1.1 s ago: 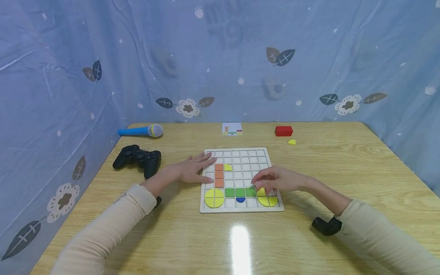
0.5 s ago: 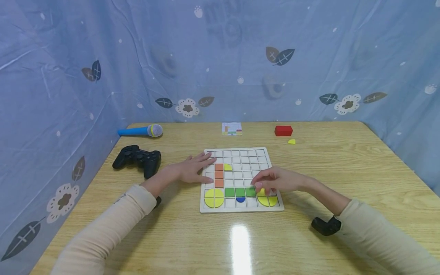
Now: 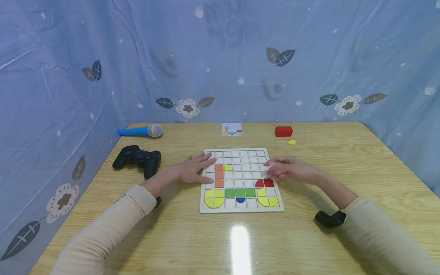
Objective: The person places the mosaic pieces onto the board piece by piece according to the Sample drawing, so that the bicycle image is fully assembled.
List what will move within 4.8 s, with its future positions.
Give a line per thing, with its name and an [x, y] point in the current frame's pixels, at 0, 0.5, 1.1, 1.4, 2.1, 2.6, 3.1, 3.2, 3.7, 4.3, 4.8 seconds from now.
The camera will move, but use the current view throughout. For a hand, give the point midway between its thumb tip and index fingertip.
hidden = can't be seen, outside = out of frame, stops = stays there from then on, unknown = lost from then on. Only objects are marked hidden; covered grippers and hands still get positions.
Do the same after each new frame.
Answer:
right hand: [270, 167] [288, 149] [304, 132] [308, 129] [300, 129] [294, 137] [289, 138] [289, 138] [286, 140] [288, 142] [290, 144]

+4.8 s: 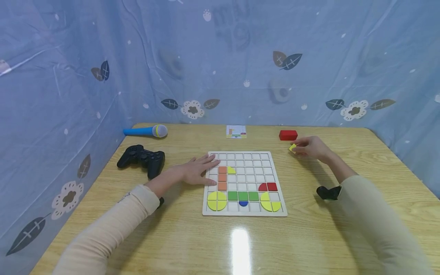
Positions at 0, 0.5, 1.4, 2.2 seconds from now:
yellow quarter-circle mosaic piece: [292, 147] [284, 162] [274, 188] [275, 196]
right hand: [294, 148] [287, 162] [275, 189] [275, 196]

